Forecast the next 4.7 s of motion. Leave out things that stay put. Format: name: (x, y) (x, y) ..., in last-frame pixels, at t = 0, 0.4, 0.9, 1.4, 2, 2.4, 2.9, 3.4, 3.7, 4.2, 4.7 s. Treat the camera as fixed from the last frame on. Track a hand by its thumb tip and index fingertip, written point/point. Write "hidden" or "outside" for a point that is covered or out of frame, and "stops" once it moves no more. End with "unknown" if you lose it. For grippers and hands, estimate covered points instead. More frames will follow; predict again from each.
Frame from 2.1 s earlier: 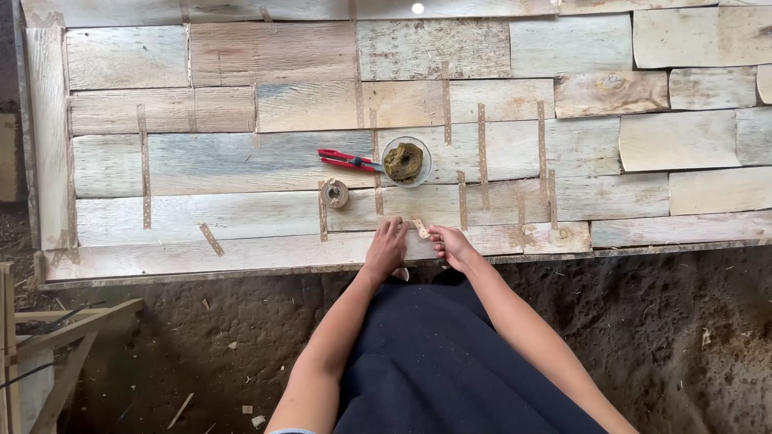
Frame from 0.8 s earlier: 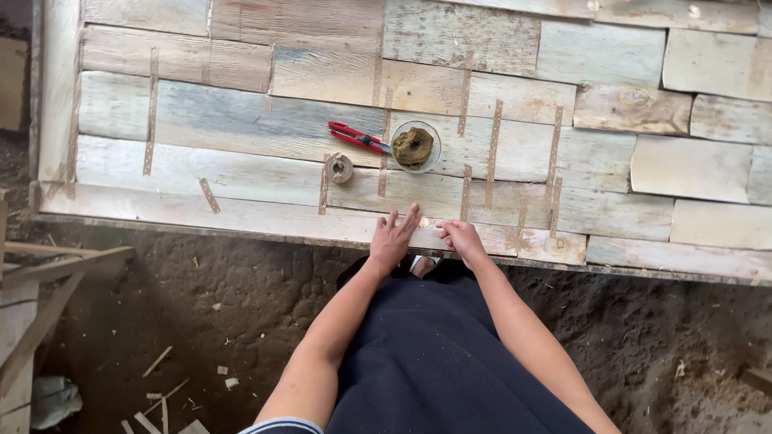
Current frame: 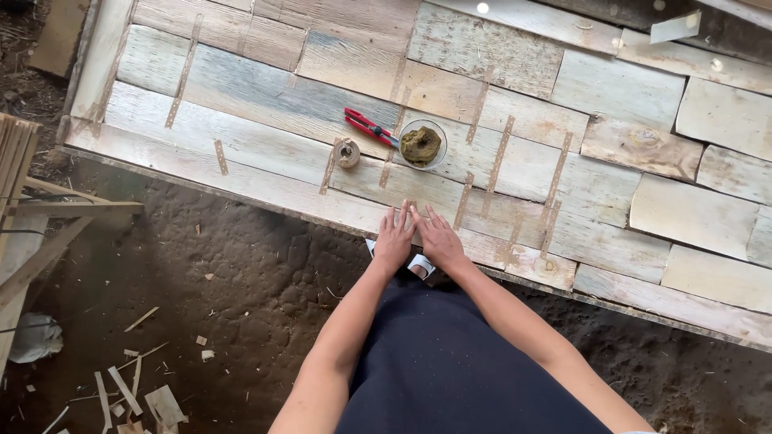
left hand: (405, 236)/(416, 218) (407, 241)/(418, 223) (408, 242)/(416, 221) (406, 239)/(417, 222) (404, 237)/(415, 217) (406, 239)/(412, 224) (400, 237)/(413, 213) (408, 240)/(406, 237) (398, 212)/(378, 223) (338, 170)/(343, 139) (346, 167)/(356, 139)
right hand: (427, 233)/(410, 208) (421, 227)/(409, 207) (426, 233)/(408, 205) (425, 224)/(421, 230) (437, 228)/(440, 233) (441, 225)/(436, 225) (439, 223)/(432, 223) (432, 213)/(430, 221) (430, 200)/(429, 206) (440, 157)/(448, 157) (442, 154)/(445, 151)

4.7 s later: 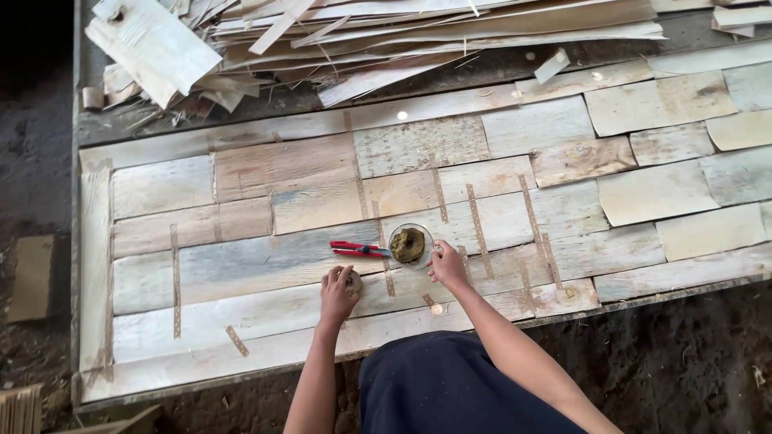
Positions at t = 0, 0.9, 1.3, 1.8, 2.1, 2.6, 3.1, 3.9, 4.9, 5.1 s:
roll of brown paper tape: (351, 282) (374, 242) (373, 197) (370, 187) (370, 188) (369, 187) (371, 186) (370, 187) (380, 192) (402, 209)
left hand: (355, 296)/(352, 267) (390, 245)/(372, 225) (386, 202)/(374, 180) (385, 188)/(371, 171) (384, 188)/(371, 171) (383, 189)/(371, 171) (383, 187)/(372, 170) (383, 187)/(371, 170) (391, 192)/(376, 171) (421, 210)/(402, 189)
right hand: (434, 252)/(433, 246) (465, 225)/(462, 230) (507, 140)/(508, 138) (508, 97)/(520, 88) (509, 97)/(519, 89) (507, 97)/(518, 86) (506, 97)/(510, 89) (508, 118)/(513, 109) (484, 235)/(478, 234) (474, 227)/(468, 225)

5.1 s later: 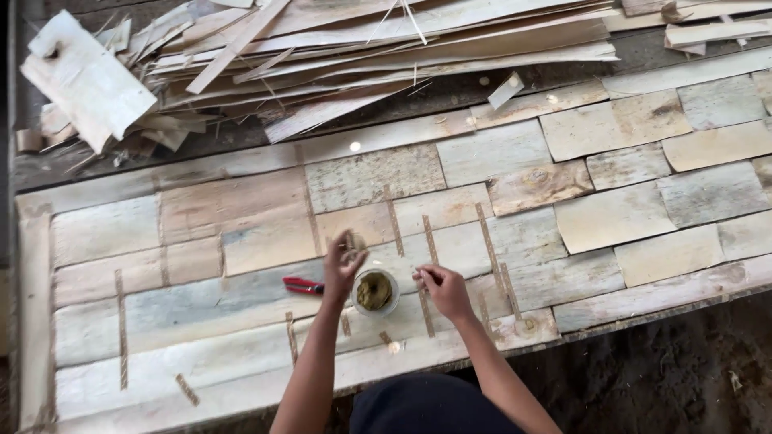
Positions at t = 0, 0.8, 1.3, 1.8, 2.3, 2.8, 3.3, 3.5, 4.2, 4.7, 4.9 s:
roll of brown paper tape: (352, 250) (351, 319) (357, 318) (362, 319) (366, 320) (365, 318) (361, 321) (359, 320) (363, 320) (363, 324) (366, 327)
left hand: (370, 252)/(350, 230) (371, 338)/(357, 296) (375, 325)/(362, 298) (379, 336)/(369, 298) (382, 337)/(371, 297) (379, 331)/(372, 303) (382, 342)/(368, 299) (379, 336)/(364, 295) (380, 333)/(370, 305) (382, 333)/(373, 301) (383, 340)/(376, 306)
right hand: (420, 272)/(415, 269) (356, 316)/(359, 299) (353, 319)/(359, 309) (360, 301)/(367, 300) (364, 310)/(369, 308) (359, 315)/(363, 307) (366, 308)/(363, 304) (365, 310)/(367, 305) (371, 309)/(371, 301) (369, 319)/(367, 300) (373, 313)/(372, 296)

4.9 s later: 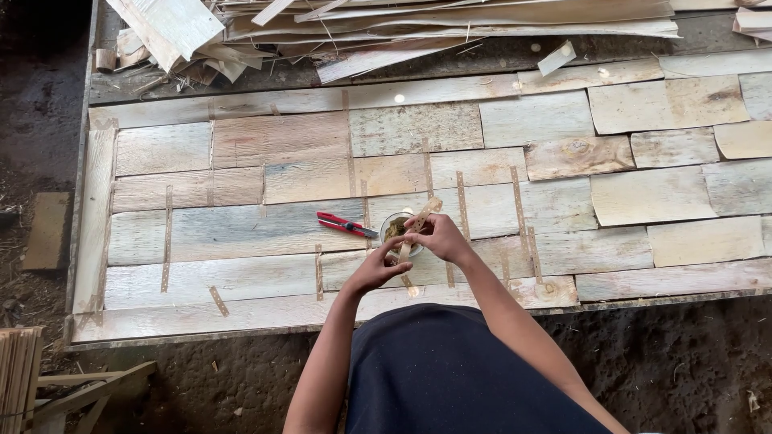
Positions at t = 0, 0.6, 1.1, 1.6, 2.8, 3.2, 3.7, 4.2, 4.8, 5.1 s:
roll of brown paper tape: (397, 254) (394, 250) (396, 259) (391, 264) (394, 248) (396, 250) (393, 250) (391, 247) (374, 251) (330, 252)
long strip of perforated brown tape: (421, 218) (407, 227) (413, 229) (433, 222) (407, 231) (408, 232) (409, 228) (407, 229) (395, 227) (413, 219)
left hand: (412, 267)/(408, 238) (411, 257)/(404, 237) (411, 268)/(408, 247) (399, 265)/(407, 254) (404, 244)/(406, 227) (404, 251)/(404, 234) (403, 245)/(405, 238) (401, 239)/(405, 232) (368, 239)/(386, 233) (345, 253)/(336, 238)
right hand: (406, 240)/(406, 226) (399, 250)/(402, 240) (409, 222)/(406, 224) (461, 186)/(450, 183) (403, 240)/(408, 238) (410, 228)/(412, 222) (402, 244)/(401, 237) (396, 242)/(398, 237) (398, 232)/(398, 227) (404, 229)/(404, 216)

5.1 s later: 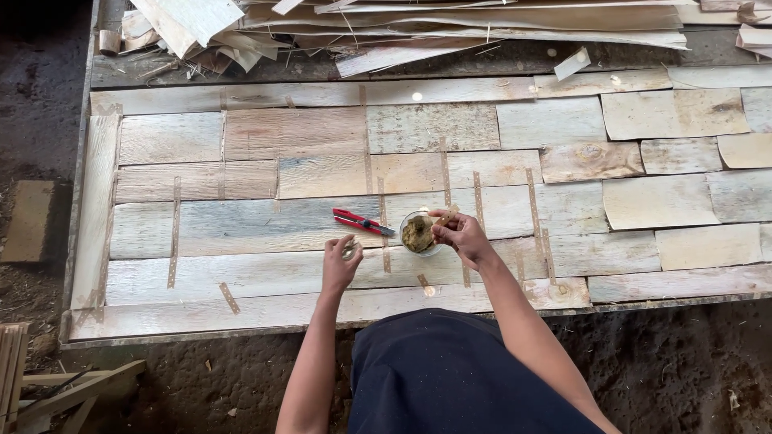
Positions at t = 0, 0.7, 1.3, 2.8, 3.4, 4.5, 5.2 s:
roll of brown paper tape: (349, 250) (327, 255) stops
long strip of perforated brown tape: (442, 218) (365, 232) (379, 228) (460, 198) (450, 198) stops
left hand: (363, 252)/(354, 236) (357, 209)/(367, 198) (345, 210)/(343, 200) (425, 186)/(416, 175) (408, 186)/(396, 178) (496, 242)/(489, 209) (497, 241)/(492, 203)
right hand: (432, 228)/(431, 215) (382, 259)/(379, 254) (431, 244)/(432, 240) (507, 219)/(505, 215) (506, 213)/(504, 212) (501, 216)/(497, 222) (492, 214)/(491, 225)

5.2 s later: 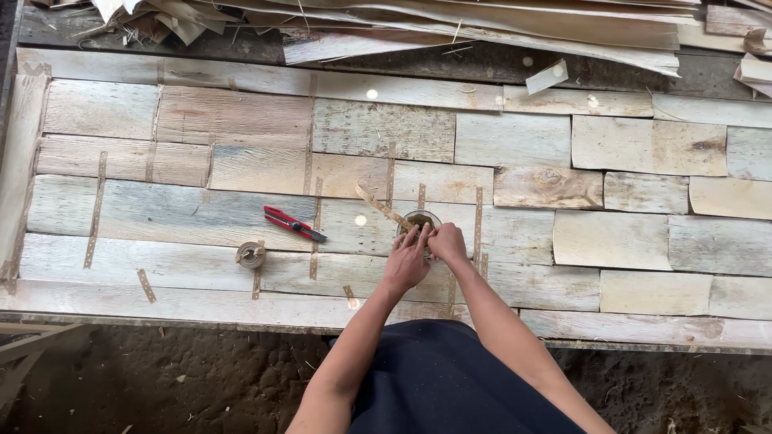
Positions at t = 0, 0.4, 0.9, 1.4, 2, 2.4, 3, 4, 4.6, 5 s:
clear bowl with brown sponge: (420, 229) (420, 229) (420, 229) (420, 229) (420, 229) (416, 230) (341, 234) hidden hidden (315, 252)
long strip of perforated brown tape: (388, 212) (390, 210) (402, 218) (419, 233) (437, 234) (456, 229) (419, 234) (354, 223) (359, 217) (390, 217)
left hand: (426, 264)/(426, 224) (417, 261)/(422, 219) (413, 260)/(422, 219) (413, 260)/(422, 219) (417, 261)/(420, 220) (411, 254)/(417, 251) (355, 253)/(353, 253) (356, 223)/(354, 215) (360, 215)/(351, 213) (388, 215)/(373, 209)
right hand: (429, 233)/(428, 244) (429, 239)/(426, 241) (436, 241)/(435, 242) (445, 239)/(444, 239) (461, 234)/(461, 234) (492, 222)/(488, 224) (441, 206)/(432, 234) (357, 203)/(363, 224) (378, 193)/(378, 204) (394, 221)/(395, 216)

